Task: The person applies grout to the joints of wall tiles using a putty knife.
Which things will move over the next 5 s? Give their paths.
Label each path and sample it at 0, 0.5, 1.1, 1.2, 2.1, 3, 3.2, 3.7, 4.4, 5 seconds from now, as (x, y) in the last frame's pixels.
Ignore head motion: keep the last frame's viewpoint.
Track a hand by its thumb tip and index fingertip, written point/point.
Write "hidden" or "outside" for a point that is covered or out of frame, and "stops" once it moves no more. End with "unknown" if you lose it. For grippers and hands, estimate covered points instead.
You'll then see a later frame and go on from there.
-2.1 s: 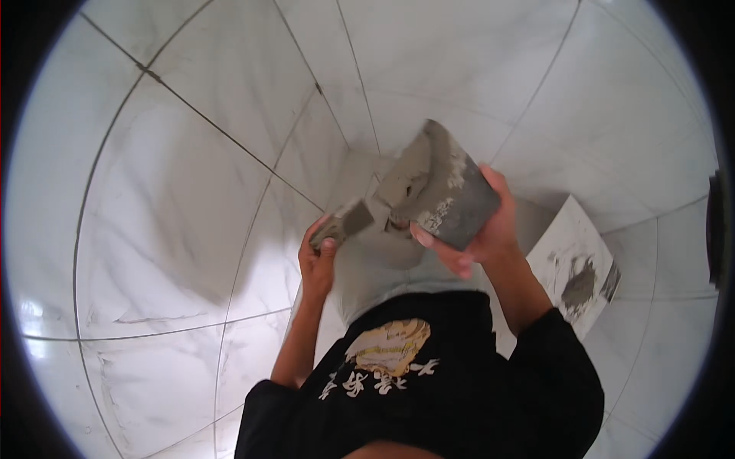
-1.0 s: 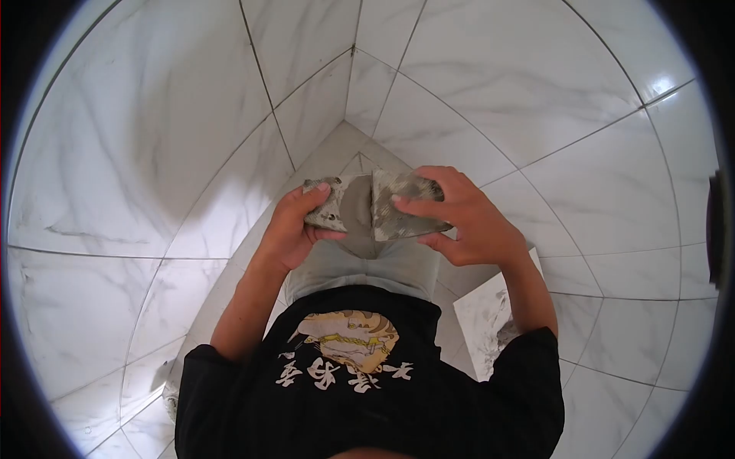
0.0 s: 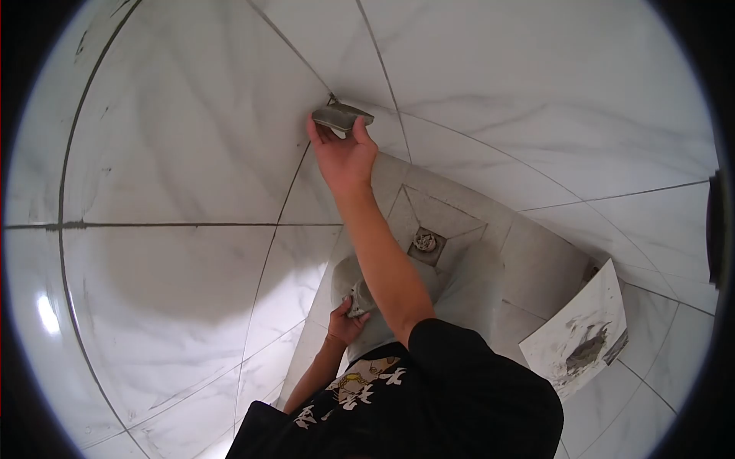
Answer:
grout-smeared dark gray putty knife: (341, 117) (361, 111) (329, 123) (338, 146) (371, 118) (353, 111) (391, 145) (323, 146) (353, 108) (360, 117)
right hand: (364, 115)/(342, 106) (391, 116)/(364, 104) (354, 121)/(327, 114) (361, 139)/(335, 130) (397, 129)/(370, 116) (377, 122)/(351, 110) (421, 148)/(380, 144) (343, 169)/(318, 132) (384, 133)/(359, 114) (385, 117)/(378, 112)

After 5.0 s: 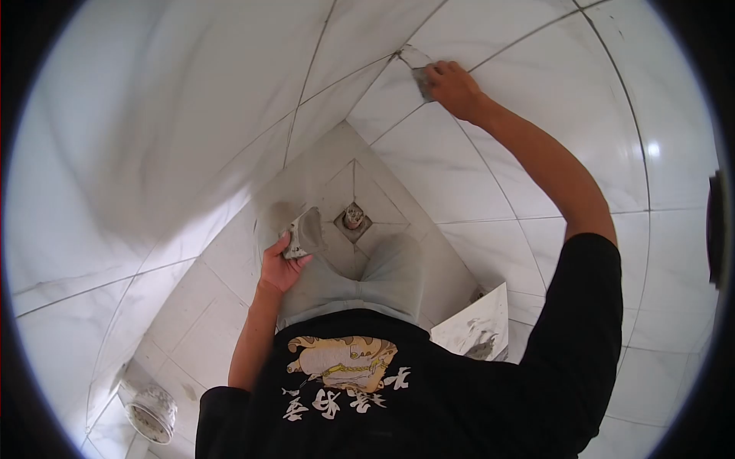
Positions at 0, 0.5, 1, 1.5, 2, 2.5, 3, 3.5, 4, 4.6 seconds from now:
grout-smeared dark gray putty knife: (425, 80) (411, 65) (406, 65) (449, 104) (439, 115) (407, 63) (439, 92) (437, 212) (456, 242) (451, 287)
putty knife with a lump of grout: (303, 234) (303, 236) (300, 236) (304, 238) (306, 235) (306, 235) (311, 243) (346, 246) (395, 232) (433, 267)
left hand: (285, 236)/(298, 229) (284, 234)/(296, 227) (283, 234)/(297, 226) (287, 236)/(299, 229) (287, 234)/(300, 227) (288, 234)/(301, 227) (292, 242)/(304, 236) (325, 240)/(336, 236) (375, 227)/(390, 216) (409, 283)/(429, 263)
right hand: (445, 93)/(440, 87) (414, 92)/(416, 81) (409, 93)/(409, 84) (451, 133)/(446, 114) (444, 140)/(438, 119) (402, 79)/(400, 64) (427, 105)/(433, 104) (444, 224)/(438, 195) (454, 258)/(445, 235) (476, 269)/(444, 271)

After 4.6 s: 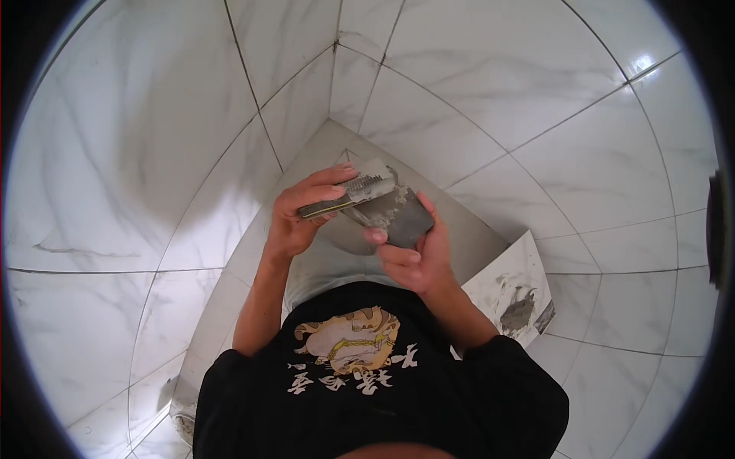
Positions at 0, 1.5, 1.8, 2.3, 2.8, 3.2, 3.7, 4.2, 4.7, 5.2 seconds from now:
grout-smeared dark gray putty knife: (396, 215) (421, 63) outside outside outside outside outside outside (384, 26) outside
putty knife with a lump of grout: (350, 190) (330, 202) (332, 202) (329, 202) (327, 202) (329, 203) (328, 203) (330, 204) (323, 203) (324, 201)
left hand: (334, 213)/(339, 186) (312, 198)/(322, 195) (313, 198)/(323, 196) (309, 198)/(319, 196) stops
right hand: (424, 192)/(376, 197) (418, 71)/(420, 53) outside outside outside outside (419, 21)/outside outside (390, 48)/(383, 21) outside

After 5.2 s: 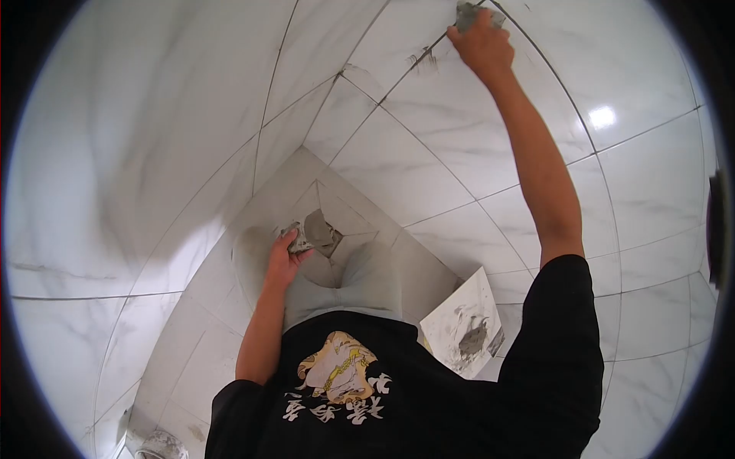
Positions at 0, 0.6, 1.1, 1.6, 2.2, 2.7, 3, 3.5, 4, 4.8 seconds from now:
grout-smeared dark gray putty knife: (474, 17) (377, 212) (385, 145) (410, 109) (377, 121) (413, 92) (400, 88) (392, 151) (496, 199) (696, 169)
putty knife with a lump of grout: (309, 233) (313, 222) (317, 214) (311, 234) (312, 235) (312, 236) (313, 234) (316, 231) (319, 239) (324, 241)
left hand: (293, 231)/(299, 228) (295, 214)/(305, 211) (301, 211)/(311, 208) (293, 229)/(302, 226) (295, 230)/(303, 227) (296, 228)/(304, 225) (296, 227)/(304, 226) (296, 228)/(302, 224) (305, 234)/(311, 230) (323, 255)/(314, 231)
right hand: (442, 36)/(477, 16) (392, 222)/(371, 183) (393, 176)/(375, 144) (404, 123)/(408, 93) (372, 135)/(383, 109) (394, 111)/(420, 81) (378, 99)/(412, 81) (390, 152)/(399, 145) (511, 206)/(489, 191) (685, 174)/(707, 175)

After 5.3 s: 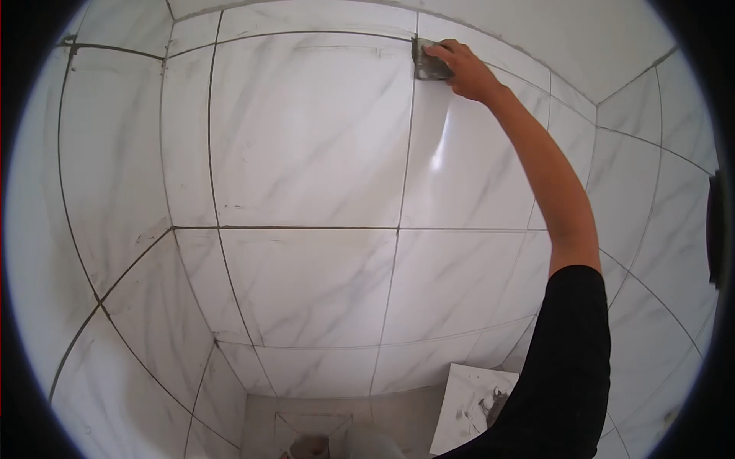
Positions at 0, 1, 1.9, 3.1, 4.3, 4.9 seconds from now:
grout-smeared dark gray putty knife: (433, 60) (436, 28) (426, 17) (448, 104) hidden (420, 146)
left hand: outside/(288, 456) outside/(288, 452) outside/(290, 452) outside/(290, 451) (281, 456)/(287, 451) (282, 455)/(286, 450)
right hand: (458, 75)/(430, 48) (431, 45)/(441, 22) (429, 24)/(432, 17) (458, 112)/(442, 86) (418, 79)/(426, 57) (427, 172)/(417, 140)

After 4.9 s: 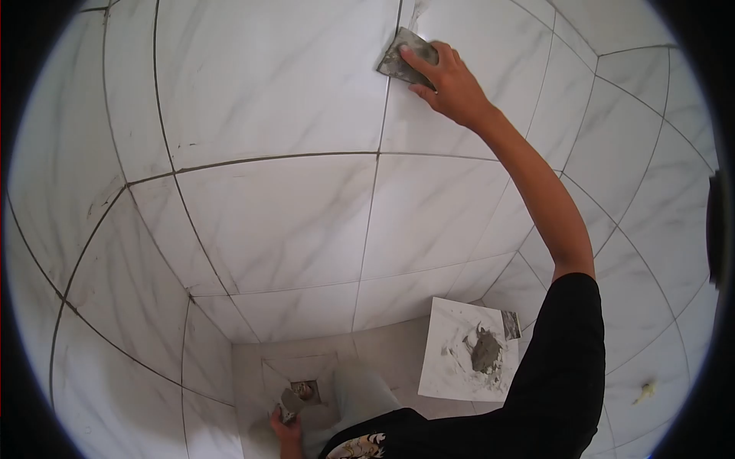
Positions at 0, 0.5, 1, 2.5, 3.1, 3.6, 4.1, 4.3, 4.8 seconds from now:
grout-smeared dark gray putty knife: (408, 60) outside (401, 97) (406, 76) (391, 158) (384, 174) (377, 189) (379, 231) (328, 370)
putty knife with a lump of grout: (289, 405) (287, 406) (290, 405) (288, 406) (287, 406) (290, 404) (293, 403) (292, 403) (297, 387)
left hand: (275, 409)/(278, 403) (273, 411)/(276, 404) (275, 411)/(277, 404) (274, 410)/(276, 405) (274, 410)/(276, 404) (273, 411)/(275, 404) (277, 408)/(279, 401) (277, 408)/(279, 402) (277, 388)/(285, 380)
right hand: (415, 89)/(405, 52) (409, 12)/outside (411, 126)/(402, 92) (395, 105)/(412, 69) (405, 185)/(389, 157) outside (366, 212)/(380, 179) (373, 253)/(379, 221) (344, 387)/(318, 368)

